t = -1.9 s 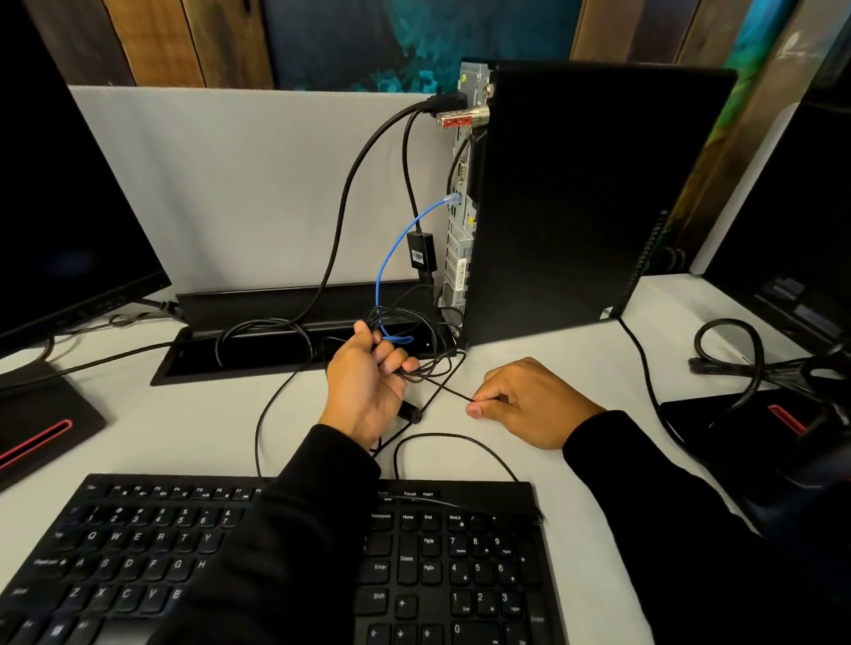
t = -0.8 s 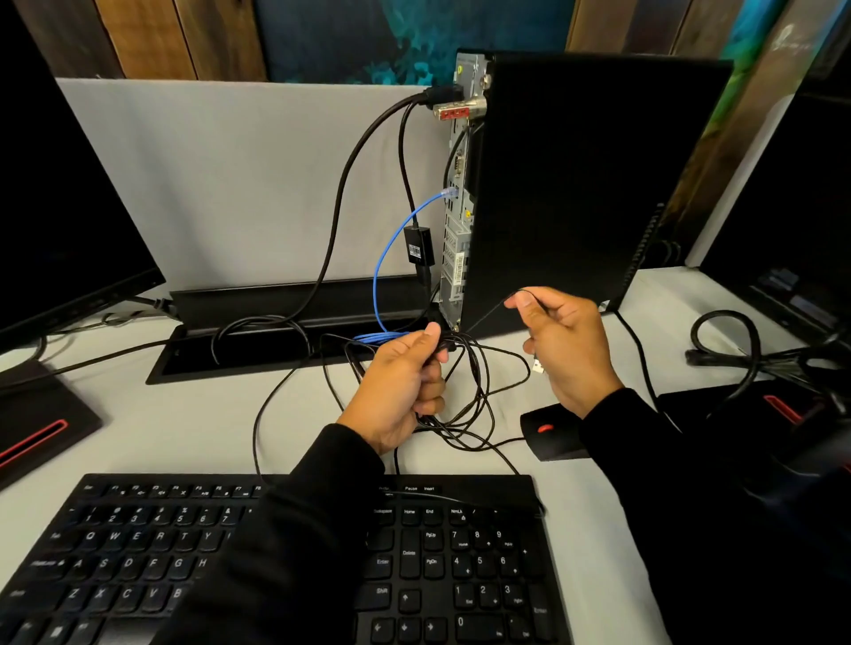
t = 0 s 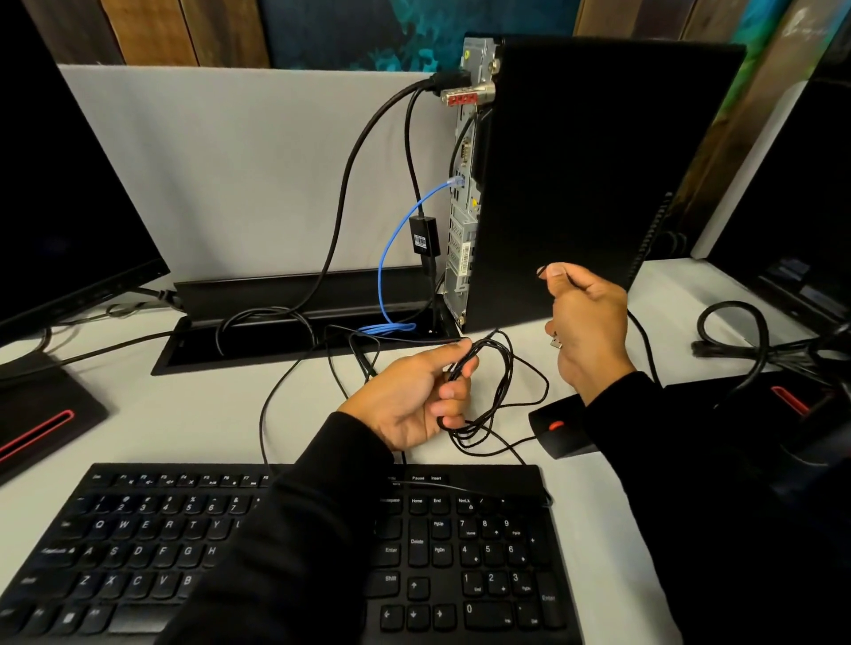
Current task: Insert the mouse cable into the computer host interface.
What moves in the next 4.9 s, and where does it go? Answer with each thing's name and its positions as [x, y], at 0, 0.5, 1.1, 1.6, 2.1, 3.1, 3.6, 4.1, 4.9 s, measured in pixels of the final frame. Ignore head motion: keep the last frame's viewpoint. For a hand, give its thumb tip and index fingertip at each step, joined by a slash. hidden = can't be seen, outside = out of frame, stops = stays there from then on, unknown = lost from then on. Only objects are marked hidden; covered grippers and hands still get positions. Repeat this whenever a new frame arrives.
black mouse cable: [481, 386] [475, 380] [455, 351] [456, 360] [458, 359] [438, 356] [439, 356] [429, 338] [432, 341]
left hand: [470, 343]/[469, 373] [454, 336]/[457, 360] [424, 322]/[449, 329] [427, 319]/[449, 335] [433, 311]/[454, 334] [409, 309]/[436, 321] [411, 309]/[446, 314] [408, 316]/[438, 313] [421, 329]/[441, 337]
right hand: [555, 269]/[542, 265] [567, 280]/[551, 278] [491, 304]/[470, 328] [484, 314]/[476, 312] [483, 316]/[471, 312] [477, 331]/[476, 332] [474, 338]/[473, 333] [444, 369]/[450, 364] [433, 351]/[452, 341]

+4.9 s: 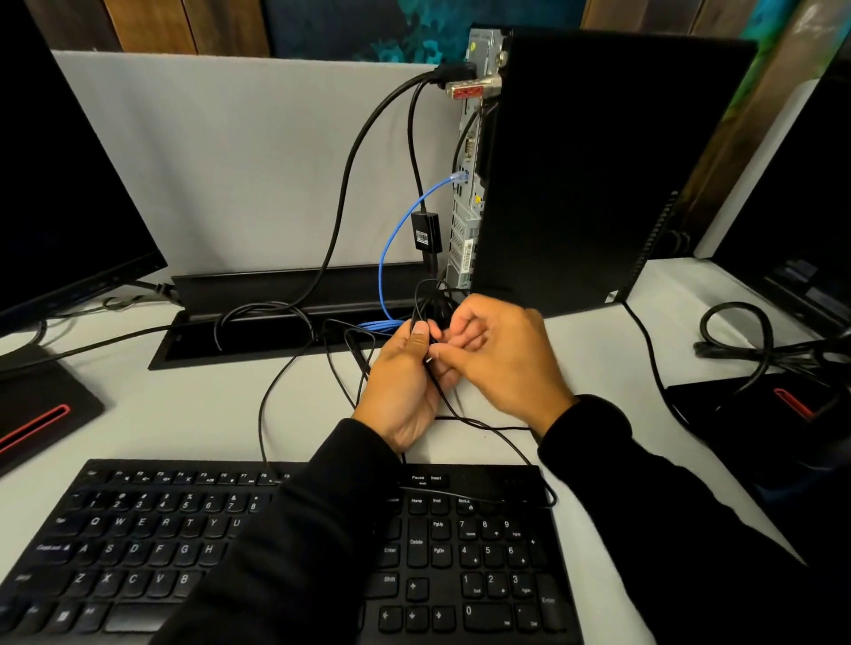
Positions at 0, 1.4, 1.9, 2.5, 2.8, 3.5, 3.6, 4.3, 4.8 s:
black mouse cable: [433, 339] [470, 360] [479, 366] [484, 362] [482, 357] [485, 354] [485, 352] [460, 338] [465, 341]
left hand: [422, 327]/[442, 336] [435, 320]/[452, 347] [469, 319]/[481, 361] [459, 289]/[466, 334] [465, 299]/[459, 339] [468, 293]/[471, 333] [457, 293]/[467, 336] [412, 307]/[437, 315] [434, 282]/[443, 315]
right hand: [434, 349]/[453, 339] [469, 348]/[470, 352] [471, 313]/[484, 356] [492, 308]/[497, 348] [495, 306]/[492, 337] [494, 310]/[490, 336] [482, 325]/[480, 317] [466, 375]/[459, 366] [471, 381]/[483, 342]

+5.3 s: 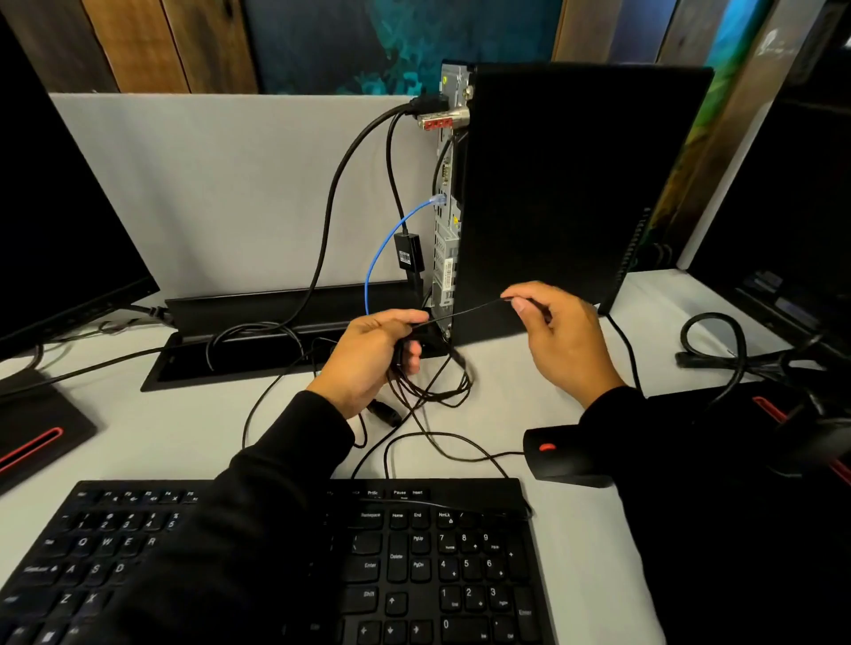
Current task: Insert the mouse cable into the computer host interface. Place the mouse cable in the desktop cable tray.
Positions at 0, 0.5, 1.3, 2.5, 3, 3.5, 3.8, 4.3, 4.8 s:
black mouse cable: [432, 366] [424, 356] [422, 344] [423, 340] [427, 341] [432, 351] [420, 346] [381, 325] [404, 325]
left hand: [402, 328]/[429, 324] [426, 225]/[445, 224] [413, 175]/[422, 181] [422, 194]/[407, 219] [431, 196]/[424, 204] [423, 204]/[432, 191] [418, 348]/[405, 351] [367, 294]/[366, 272] [400, 290]/[404, 290]
right hand: [521, 300]/[502, 295] [441, 218]/[447, 190] [457, 116]/[457, 85] [451, 128]/[453, 99] [446, 132]/[449, 114] [461, 193]/[473, 144] [402, 382]/[438, 354] [382, 345]/[398, 303] [409, 353]/[405, 342]

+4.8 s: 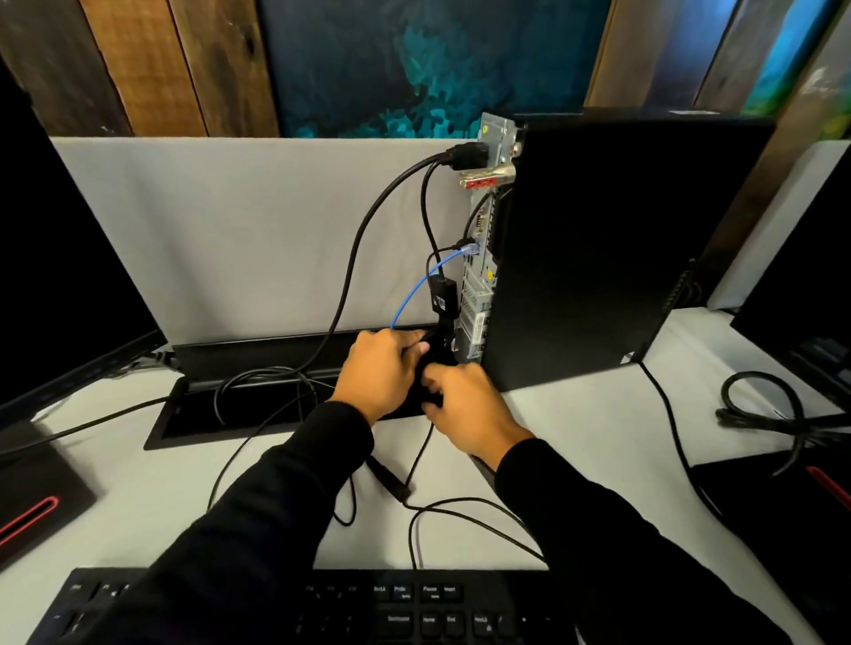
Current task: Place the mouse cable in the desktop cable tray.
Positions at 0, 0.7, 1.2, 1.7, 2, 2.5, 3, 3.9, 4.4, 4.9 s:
black mouse cable: [425, 376] [433, 391] [436, 390] [439, 391] [442, 387] [414, 384] [384, 397] [418, 405] [446, 397] [449, 395]
black mouse with red wheel: [588, 525] [588, 525] [588, 525] [588, 525] [588, 525] [588, 525] [588, 525] [490, 476] [560, 468] [603, 484]
left hand: [423, 342]/[426, 338] [427, 357]/[416, 372] [426, 372]/[434, 364] [431, 381]/[421, 369] [436, 388]/[431, 370] [401, 388]/[377, 363] [383, 386]/[382, 398] [412, 384]/[389, 392] [411, 399]/[397, 397] [425, 391]/[410, 386]
right hand: [430, 406]/[426, 394] [443, 420]/[448, 417] [439, 422]/[441, 411] [434, 423]/[447, 419] [433, 420]/[448, 415] [434, 397]/[431, 373] [398, 380]/[393, 363] [427, 452]/[430, 409] [512, 455]/[514, 441] [546, 476]/[521, 436]

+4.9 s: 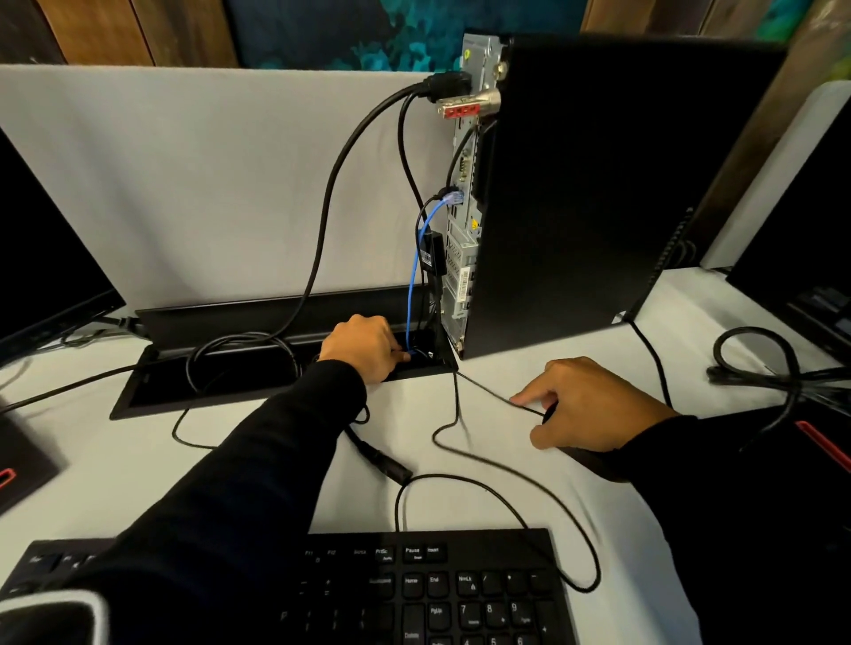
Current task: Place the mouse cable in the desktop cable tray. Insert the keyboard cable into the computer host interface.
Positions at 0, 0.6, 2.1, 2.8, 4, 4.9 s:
black mouse cable: [436, 359] [436, 361] [400, 389] stops
black mouse with red wheel: [592, 443] [621, 465] [651, 557] stops
black keyboard cable: [472, 465] [472, 465] [431, 444] [403, 437] [278, 478] [336, 474]
left hand: [410, 355]/[395, 351] [413, 353]/[390, 362] [401, 485]/[431, 491] [373, 423]/[368, 444] [276, 424]/[310, 422] [276, 399]/[262, 486]
right hand: [534, 436]/[508, 398] [560, 450]/[536, 412] [467, 418]/[467, 423] [443, 371]/[493, 432] [331, 476]/[350, 487] [423, 339]/[447, 397]

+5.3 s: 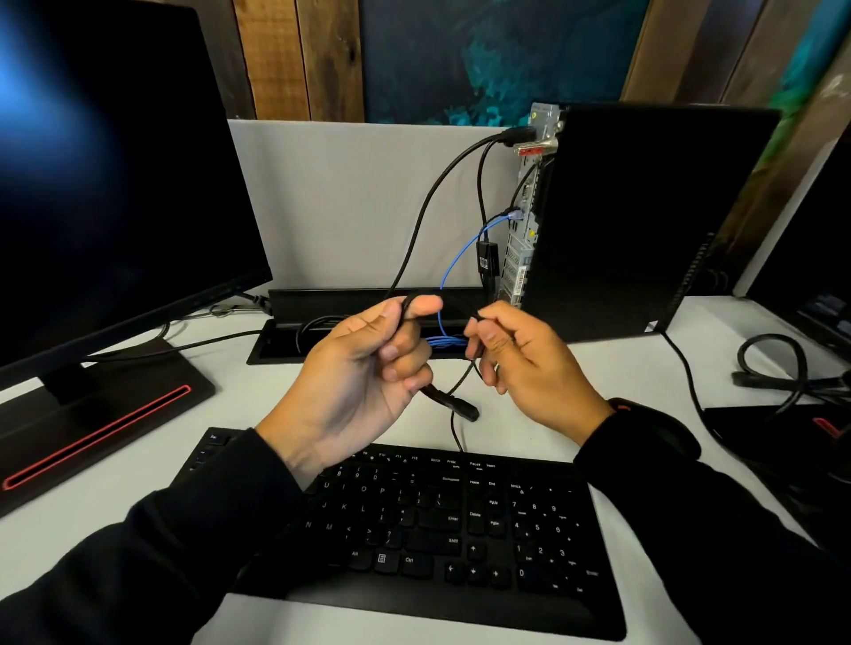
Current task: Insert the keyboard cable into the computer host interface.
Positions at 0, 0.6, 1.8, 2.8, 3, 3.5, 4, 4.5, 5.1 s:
black keyboard cable: [445, 326] [431, 358] [429, 373] [454, 371] [456, 384] [451, 378] [422, 358] [404, 357] [444, 369]
left hand: [405, 310]/[445, 308] [388, 312]/[416, 313] [381, 313]/[396, 331] [432, 346]/[437, 375] [431, 347]/[452, 375] [421, 333]/[435, 363] [386, 319]/[419, 308] [356, 302]/[382, 288] [430, 354]/[433, 392]
right hand: [481, 321]/[462, 332] [497, 352]/[477, 332] [547, 326]/[538, 348] [445, 352]/[474, 320] [446, 371]/[441, 378] [467, 315]/[460, 347] [457, 371]/[439, 337] [472, 378]/[451, 366] [416, 379]/[461, 357]

